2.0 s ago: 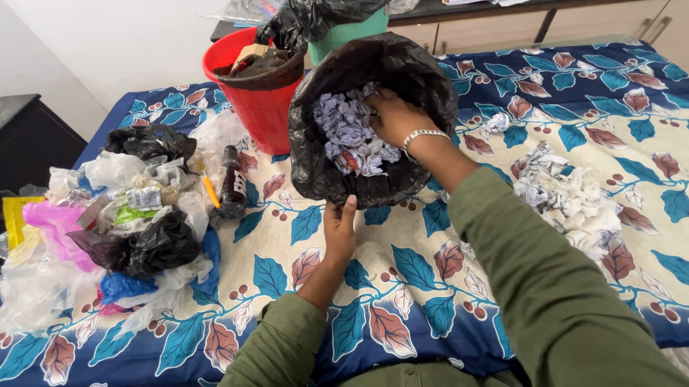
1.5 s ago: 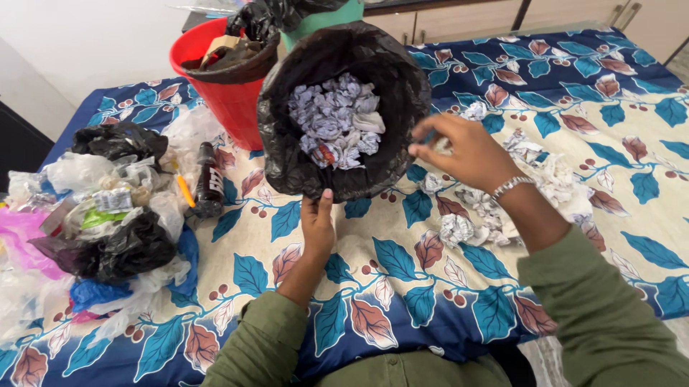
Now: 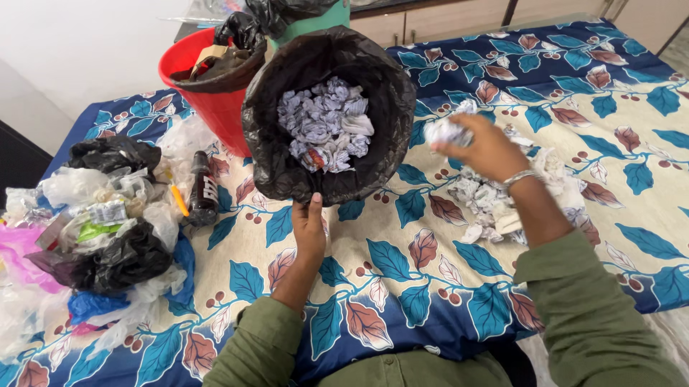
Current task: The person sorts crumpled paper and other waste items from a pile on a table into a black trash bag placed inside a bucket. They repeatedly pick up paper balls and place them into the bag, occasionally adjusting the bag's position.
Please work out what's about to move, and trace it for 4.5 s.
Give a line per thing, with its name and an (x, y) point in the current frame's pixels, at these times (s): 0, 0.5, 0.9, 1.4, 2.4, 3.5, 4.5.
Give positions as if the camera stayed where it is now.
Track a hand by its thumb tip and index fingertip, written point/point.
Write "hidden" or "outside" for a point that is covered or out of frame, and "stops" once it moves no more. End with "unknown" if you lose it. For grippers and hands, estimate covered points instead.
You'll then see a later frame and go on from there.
bucket lined with black trash bag: (328, 116) (330, 115) (331, 113) (335, 113) (311, 118) (318, 111) (333, 116)
crumpled paper ball: (445, 133) (337, 130) (341, 96) (306, 83) hidden hidden hidden
crumpled paper ball: (465, 109) (465, 109) (465, 109) (465, 109) (469, 91) (468, 163) (336, 135)
right hand: (429, 149)/(446, 119) (335, 152)/(340, 118) (336, 136)/(335, 95) (322, 102)/(316, 83) (454, 103)/(461, 74) (475, 193)/(460, 172) (336, 180)/(330, 148)

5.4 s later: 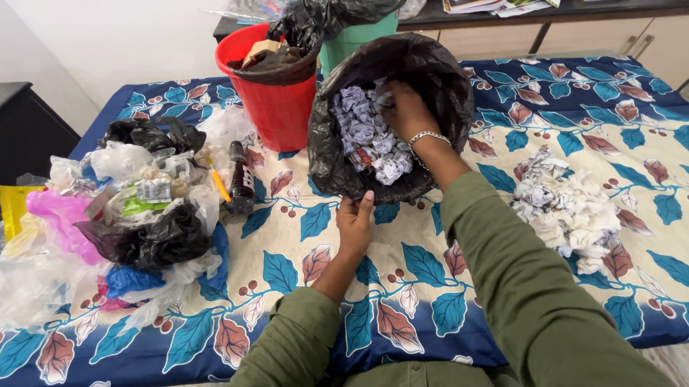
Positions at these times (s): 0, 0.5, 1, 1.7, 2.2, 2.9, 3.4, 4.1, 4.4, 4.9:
bucket lined with black trash bag: (390, 118) (394, 121) (437, 117) (410, 92) (403, 104) (406, 121) (409, 121) (397, 121) stops
crumpled paper ball: hidden hidden hidden (551, 191) (537, 192) (440, 139) (374, 146) hidden hidden hidden
clump of crumpled paper: hidden hidden hidden (545, 165) (545, 165) (545, 165) (545, 165) (545, 165) (531, 160) (492, 167)
left hand: (369, 195)/(367, 193) (365, 195)/(360, 181) (391, 166)/(387, 164) (388, 165)/(386, 160) (379, 182)/(376, 180) (384, 201)/(380, 196) (383, 200)/(379, 198) (376, 199)/(374, 200) stops
right hand: (384, 112)/(383, 91) (441, 170)/(450, 157) (525, 216)/(531, 208) (595, 192)/(614, 174) (539, 208)/(527, 182) (438, 153)/(452, 132) (378, 165)/(374, 137) (548, 148)/(566, 128) (520, 172)/(527, 149) (478, 173)/(475, 150)

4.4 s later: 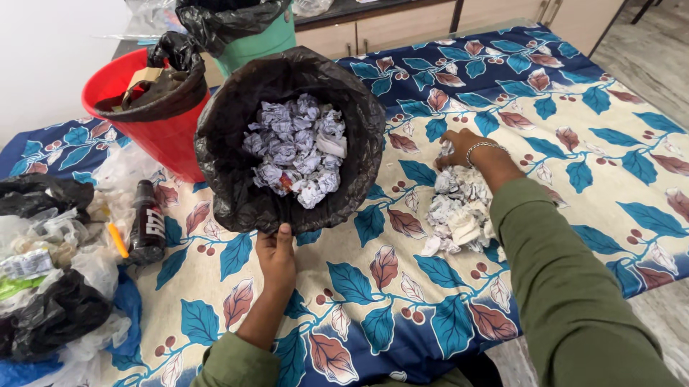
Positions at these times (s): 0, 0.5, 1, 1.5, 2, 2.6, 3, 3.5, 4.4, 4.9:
clump of crumpled paper: (447, 152) (400, 171) (381, 195) (351, 176) (287, 173) (243, 129) hidden hidden hidden hidden
crumpled paper ball: hidden hidden (395, 238) (395, 238) (395, 238) (395, 238) (395, 238) (395, 238) (367, 191) (303, 133)
right hand: (437, 166)/(442, 141) (387, 180)/(383, 155) (378, 206)/(372, 190) (338, 194)/(355, 162) (286, 197)/(290, 148) (240, 141)/(249, 117) (270, 163)/(283, 144) (385, 254)/(386, 224) (374, 212)/(375, 190) (311, 154)/(292, 137)

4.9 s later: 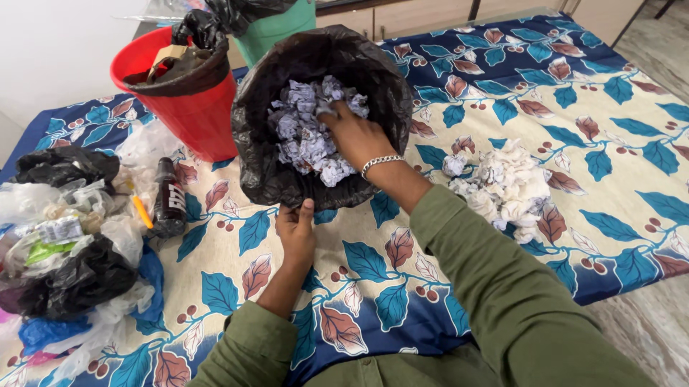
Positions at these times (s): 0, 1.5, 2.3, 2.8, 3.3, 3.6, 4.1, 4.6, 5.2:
bucket lined with black trash bag: (322, 117) (310, 117) (318, 120) (316, 109) (318, 101) (326, 94) (340, 92) (342, 91) (339, 98)
crumpled paper ball: (455, 164) (374, 101) (314, 90) hidden hidden hidden hidden hidden hidden
crumpled white paper scrap: hidden hidden hidden hidden hidden (447, 230) (447, 230) (438, 213) (401, 210)
crumpled paper ball: hidden hidden hidden hidden hidden hidden (458, 201) (451, 195) (409, 190)
left hand: (308, 203)/(305, 198) (304, 205)/(301, 200) (305, 205)/(302, 201) (296, 181)/(295, 173) (245, 98)/(220, 80) (251, 66)/(241, 38) (269, 60)/(265, 29) (271, 56)/(267, 27) (266, 63)/(259, 35)
right hand: (335, 131)/(317, 114) (372, 124)/(375, 84) (323, 104)/(314, 68) (381, 124)/(416, 90) (389, 124)/(393, 107) (389, 116)/(401, 96) (457, 227)/(447, 181) (446, 229)/(440, 194) (403, 224)/(397, 202)

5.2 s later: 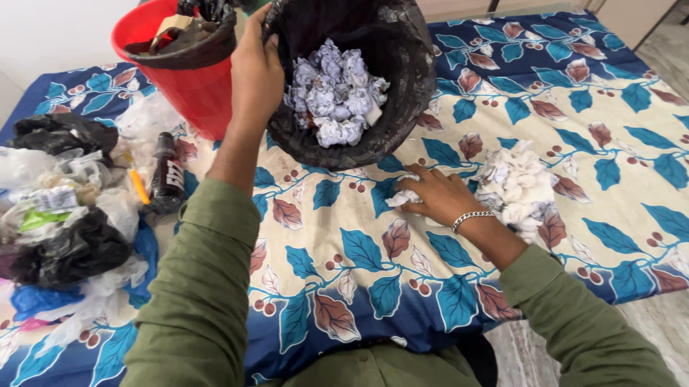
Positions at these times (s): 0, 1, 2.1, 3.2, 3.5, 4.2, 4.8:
bucket lined with black trash bag: (347, 77) (334, 79) (340, 80) (341, 81) (343, 82) (341, 83) (321, 104)
crumpled white paper scrap: (403, 198) (377, 95) (288, 72) hidden hidden hidden hidden
crumpled paper ball: (412, 178) (411, 177) hidden (415, 185) (418, 179) (431, 152) (301, 98)
left hand: (272, 35)/(266, 3) (253, 47)/(246, 16) (257, 53)/(249, 21) (263, 50)/(257, 20) (266, 53)/(260, 22) (268, 78)/(254, 51) (247, 132)/(229, 113)
right hand: (403, 212)/(399, 189) (389, 82)/(375, 80) (291, 92)/(290, 67) (416, 200)/(408, 176) (416, 187)/(416, 174) (431, 167)/(445, 145) (313, 115)/(316, 90)

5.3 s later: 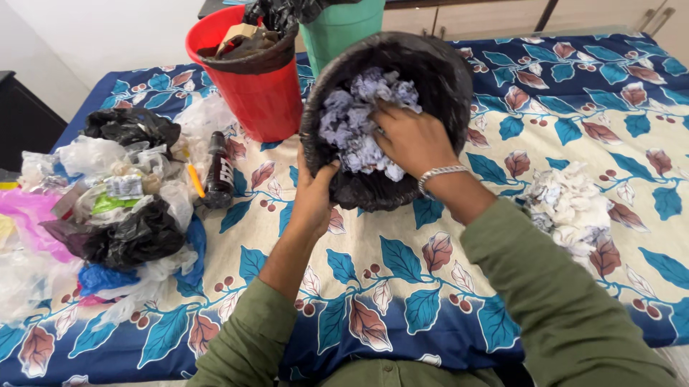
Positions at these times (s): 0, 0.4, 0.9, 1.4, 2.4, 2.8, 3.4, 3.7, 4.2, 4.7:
bucket lined with black trash bag: (385, 120) (366, 98) (374, 95) (404, 102) (418, 92) (439, 85) (450, 93) (447, 94) (440, 93) (437, 97)
white tissue wad: (483, 226) (483, 226) (483, 207) (392, 91) (478, 114) stops
bunch of crumpled white paper: hidden hidden hidden hidden hidden (550, 183) (517, 191) (520, 181) (501, 179) (462, 212)
left hand: (335, 167)/(310, 136) (328, 156)/(320, 135) (336, 151)/(329, 134) (356, 154)/(347, 130) (355, 74)/(352, 64) (382, 54)/(385, 49) (400, 52)/(403, 50) (396, 52)/(398, 49) (381, 57)/(382, 55) (377, 62)/(380, 59)
right hand: (373, 133)/(373, 118) (467, 174)/(481, 154) (487, 209)/(486, 184) (404, 99)/(413, 82) (552, 149)/(573, 124) (537, 190)/(548, 177) (518, 190)/(536, 156) (509, 195)/(520, 169) (501, 195)/(492, 167) (464, 225)/(457, 192)

